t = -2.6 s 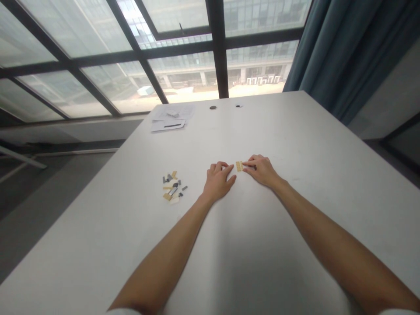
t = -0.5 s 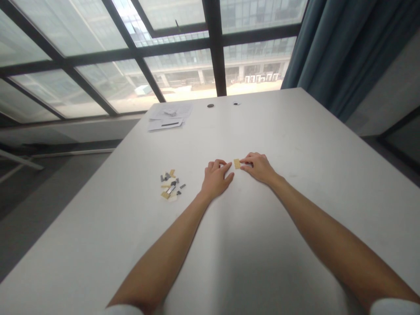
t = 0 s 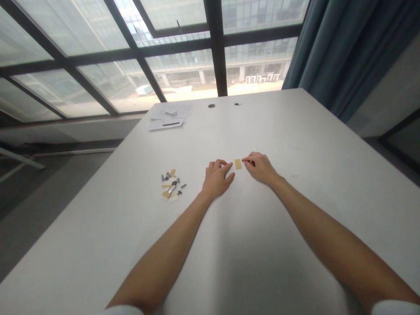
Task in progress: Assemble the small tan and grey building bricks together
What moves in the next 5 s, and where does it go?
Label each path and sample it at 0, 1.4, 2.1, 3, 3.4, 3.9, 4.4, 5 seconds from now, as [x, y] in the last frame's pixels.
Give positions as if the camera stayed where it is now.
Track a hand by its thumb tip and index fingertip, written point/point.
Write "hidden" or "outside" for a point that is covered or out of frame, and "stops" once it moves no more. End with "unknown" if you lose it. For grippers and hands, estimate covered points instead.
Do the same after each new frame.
left hand: [233, 174]/[233, 164] [233, 174]/[233, 163] [233, 174]/[233, 164] [232, 174]/[232, 164] [232, 174]/[232, 164] [223, 170]/[224, 166] [171, 179]/[162, 182] [170, 187]/[160, 192]

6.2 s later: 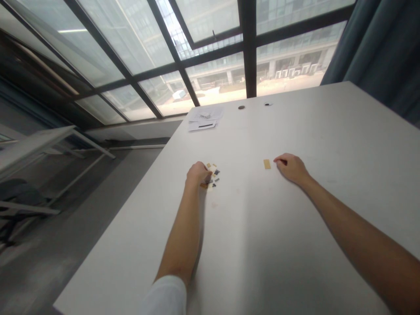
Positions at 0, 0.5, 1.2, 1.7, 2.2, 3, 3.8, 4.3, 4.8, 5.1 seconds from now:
narrow tan brick: hidden hidden [209, 167] [234, 166] [263, 157] [267, 159] stops
left hand: [210, 174]/[207, 174] [214, 172]/[207, 174] [211, 177]/[209, 176] [232, 169]/[231, 171] [266, 159]/[260, 163] [261, 162]/[261, 152] [264, 166]/[267, 153] stops
right hand: [279, 161]/[274, 162] [279, 161]/[273, 162] [278, 161]/[273, 163] [279, 160]/[273, 160] [274, 159]/[269, 154] [267, 166]/[266, 154] stops

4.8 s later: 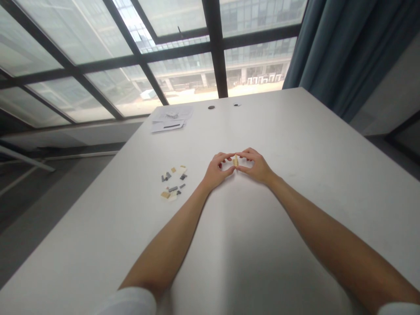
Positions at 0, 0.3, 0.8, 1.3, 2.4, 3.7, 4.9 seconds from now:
narrow tan brick: [236, 160] [237, 160] [237, 160] [243, 155] [241, 162] stops
left hand: [233, 168]/[235, 155] [234, 167]/[235, 156] [234, 167]/[236, 157] [229, 163]/[233, 159] stops
right hand: [236, 167]/[233, 154] [236, 167]/[234, 154] [236, 166]/[235, 154] [242, 159]/[243, 151] [241, 166]/[240, 160] stops

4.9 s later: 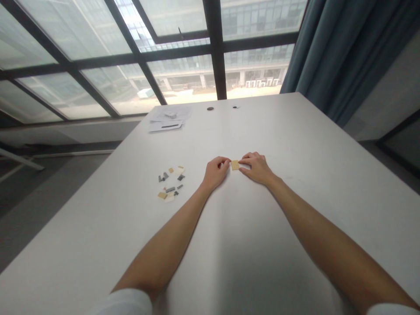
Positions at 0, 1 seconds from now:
right hand: [239, 167]/[238, 163] [248, 157]/[245, 149]

